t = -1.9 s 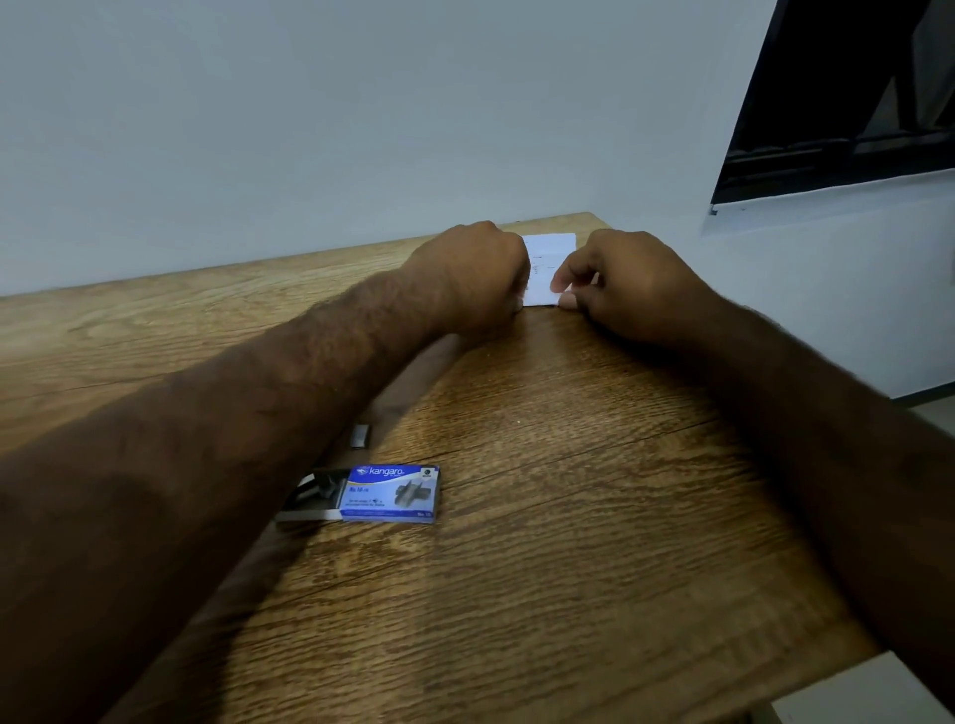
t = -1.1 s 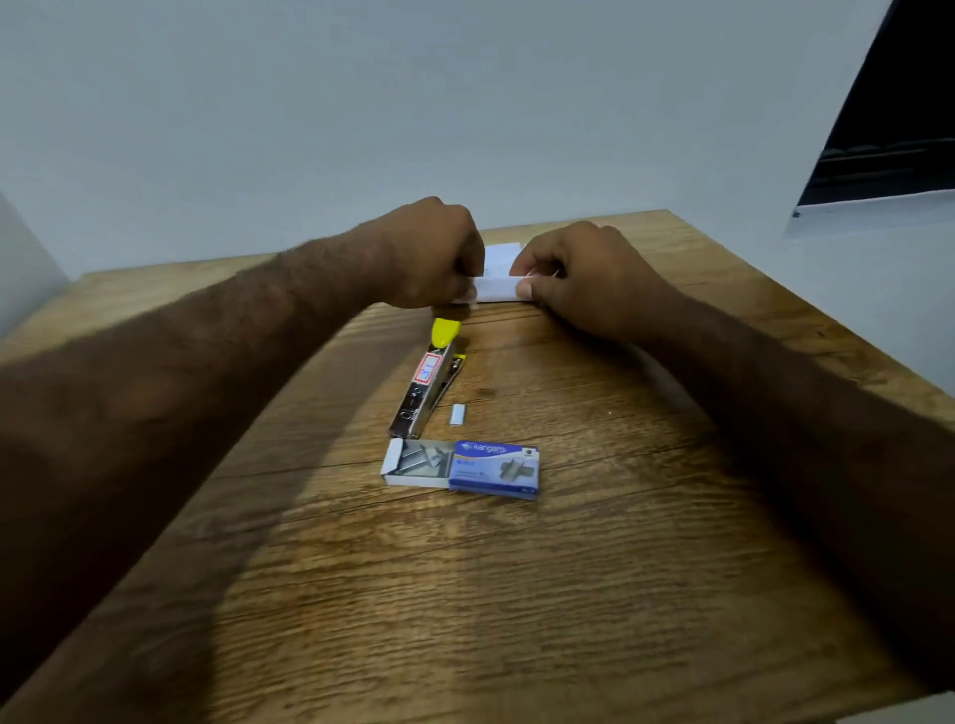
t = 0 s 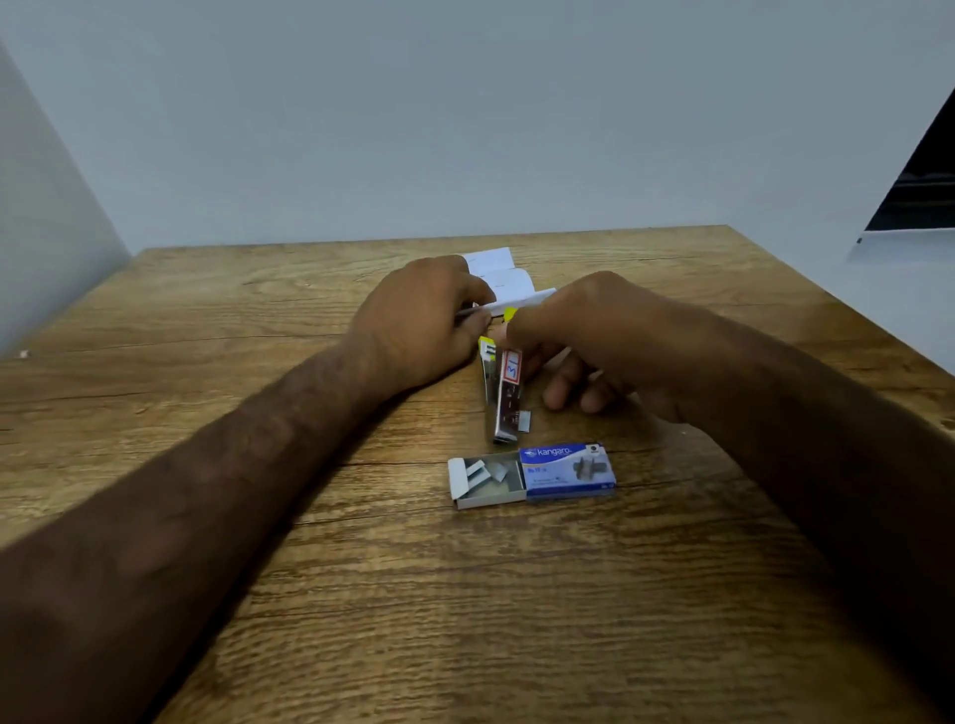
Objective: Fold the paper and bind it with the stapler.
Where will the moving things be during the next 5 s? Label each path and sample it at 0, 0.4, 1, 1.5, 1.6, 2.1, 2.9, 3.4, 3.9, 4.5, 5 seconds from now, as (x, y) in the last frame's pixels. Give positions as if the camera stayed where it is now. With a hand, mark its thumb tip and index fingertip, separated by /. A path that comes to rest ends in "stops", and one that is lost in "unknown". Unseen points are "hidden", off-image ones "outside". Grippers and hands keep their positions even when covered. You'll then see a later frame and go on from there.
white folded paper: (501, 284) (504, 279) (528, 254) (540, 250) (544, 254) (549, 249) (563, 244) (561, 238) (551, 249) (526, 239) (514, 264)
metal stapler with yellow tips: (506, 379) (546, 325) (592, 309) (612, 301) (610, 306) (609, 319) (616, 318) (617, 314) (607, 312) (602, 314) (586, 330)
left hand: (491, 305)/(495, 302) (494, 301)/(484, 298) (490, 273)/(506, 262) (506, 268)/(524, 260) (511, 268)/(526, 260) (530, 268)/(536, 261) (529, 264)/(544, 255) (521, 263)/(540, 254) (510, 258)/(532, 247) (469, 270)/(508, 241) (488, 273)/(514, 234)
right hand: (490, 332)/(500, 356) (537, 282)/(530, 302) (569, 251)/(544, 297) (583, 225)/(565, 286) (579, 233)/(563, 290) (576, 246)/(558, 282) (575, 240)/(578, 283) (580, 237)/(587, 280) (583, 235)/(550, 279) (592, 235)/(530, 297) (571, 250)/(518, 311)

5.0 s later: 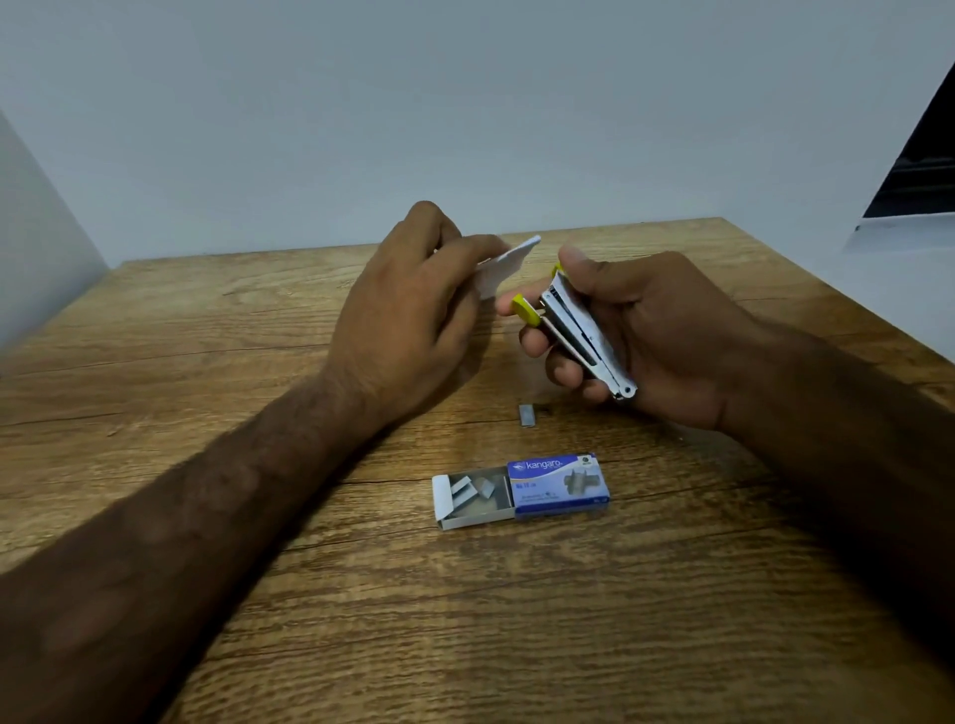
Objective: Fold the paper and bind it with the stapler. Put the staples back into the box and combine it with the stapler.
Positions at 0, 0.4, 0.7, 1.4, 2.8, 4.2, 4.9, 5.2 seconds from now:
white folded paper: (498, 267) (479, 271) (479, 276) (507, 298) (600, 280) (708, 233) (687, 237) (687, 237)
metal stapler with yellow tips: (577, 333) (521, 360) (535, 384) (543, 394) stops
left hand: (471, 277)/(498, 236) (458, 266)/(483, 243) (457, 271)/(477, 252) (488, 289)/(504, 278) (574, 306)/(580, 292) (677, 267)/(681, 249) (576, 325)/(571, 340) (556, 389)/(556, 387)
right hand: (557, 251)/(503, 317) (481, 359)/(490, 343) (480, 430)/(484, 366) (551, 283)/(565, 246) (649, 301)/(640, 296) (745, 273)/(735, 228) (607, 311)/(593, 305) (549, 371)/(535, 373)

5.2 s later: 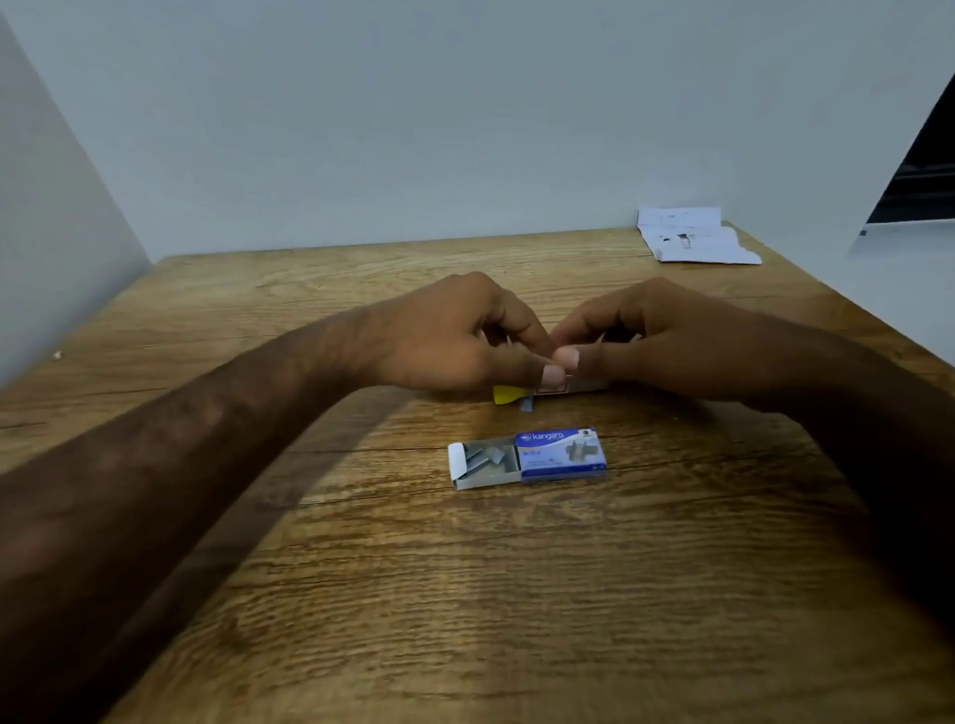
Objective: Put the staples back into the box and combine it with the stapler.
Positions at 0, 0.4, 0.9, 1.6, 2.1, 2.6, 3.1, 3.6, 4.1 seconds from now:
metal stapler with yellow tips: (549, 382) (526, 382) (446, 393) (378, 436) (426, 438) stops
blue staple box: (528, 458) (528, 458) (528, 458) (528, 458) (528, 458) (537, 455) (540, 442) (536, 449) (538, 451)
small strip of staples: (525, 405) (525, 405) (525, 405) (525, 405) (525, 405) (526, 401) (526, 396) (499, 421) (506, 442)
left hand: (559, 370)/(560, 370) (508, 386)/(520, 369) (431, 404)/(442, 378) (360, 463)/(375, 422) (516, 477)/(511, 414) (517, 482)/(514, 441) (522, 470)/(511, 428) (502, 469)/(487, 432) (497, 467)/(498, 426)
right hand: (554, 354)/(541, 357) (548, 389)/(533, 369) (472, 405)/(463, 376) (489, 407)/(458, 384) (518, 423)/(487, 406) (528, 405)/(507, 401) (533, 414)/(512, 386) (505, 433)/(483, 424) (523, 430)/(491, 443)

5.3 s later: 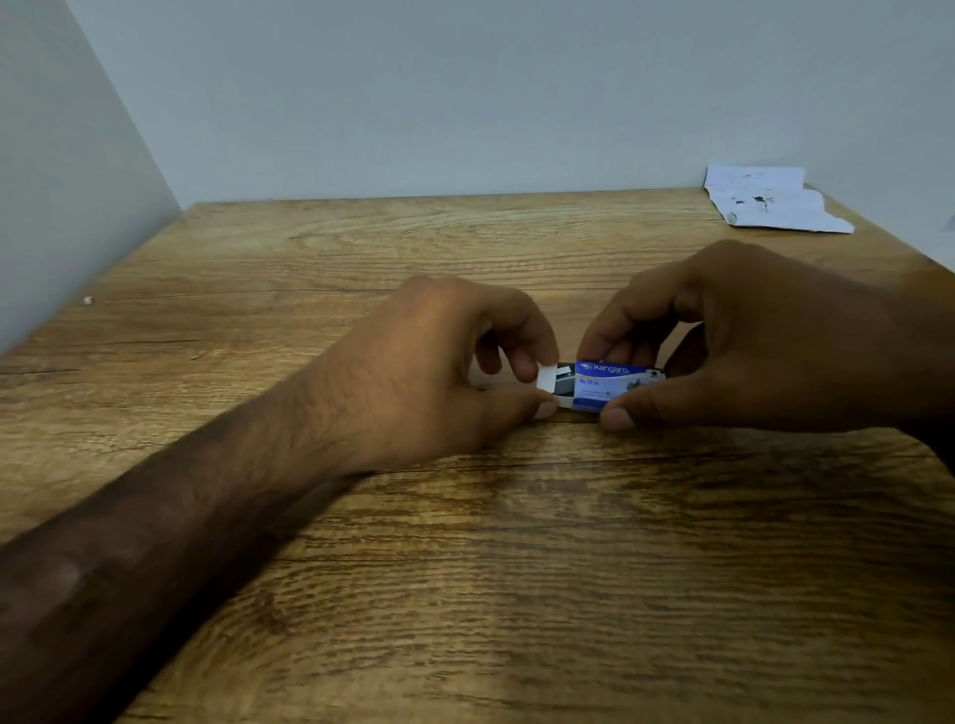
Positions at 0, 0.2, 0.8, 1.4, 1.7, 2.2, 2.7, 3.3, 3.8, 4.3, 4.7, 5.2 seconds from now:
metal stapler with yellow tips: (493, 411) (493, 411) (493, 411) (493, 411) (493, 411) (493, 411) (493, 411) (420, 410) (502, 399) (523, 391) (496, 308) (486, 220)
blue staple box: (601, 387) (602, 389) (604, 394) (599, 390) (606, 391) (600, 390) (595, 390) (540, 364) (531, 381) (529, 365) (497, 288) (487, 208)
left hand: (559, 409)/(557, 366) (557, 407)/(557, 372) (577, 398)/(590, 373) (579, 395)/(585, 350) (580, 395)/(566, 388) (575, 403)/(575, 362) (531, 384)/(552, 324) (407, 449)/(430, 382) (527, 428)/(521, 348) (513, 400)/(511, 353) (487, 311)/(482, 276) (474, 219)/(466, 198)
right hand: (617, 426)/(576, 374) (612, 428)/(576, 379) (607, 427)/(574, 375) (600, 426)/(573, 373) (613, 426)/(576, 371) (593, 432)/(562, 372) (596, 421)/(558, 368) (547, 400)/(510, 339) (518, 411)/(483, 355) (557, 405)/(543, 348) (519, 317)/(510, 281) (509, 226)/(493, 206)

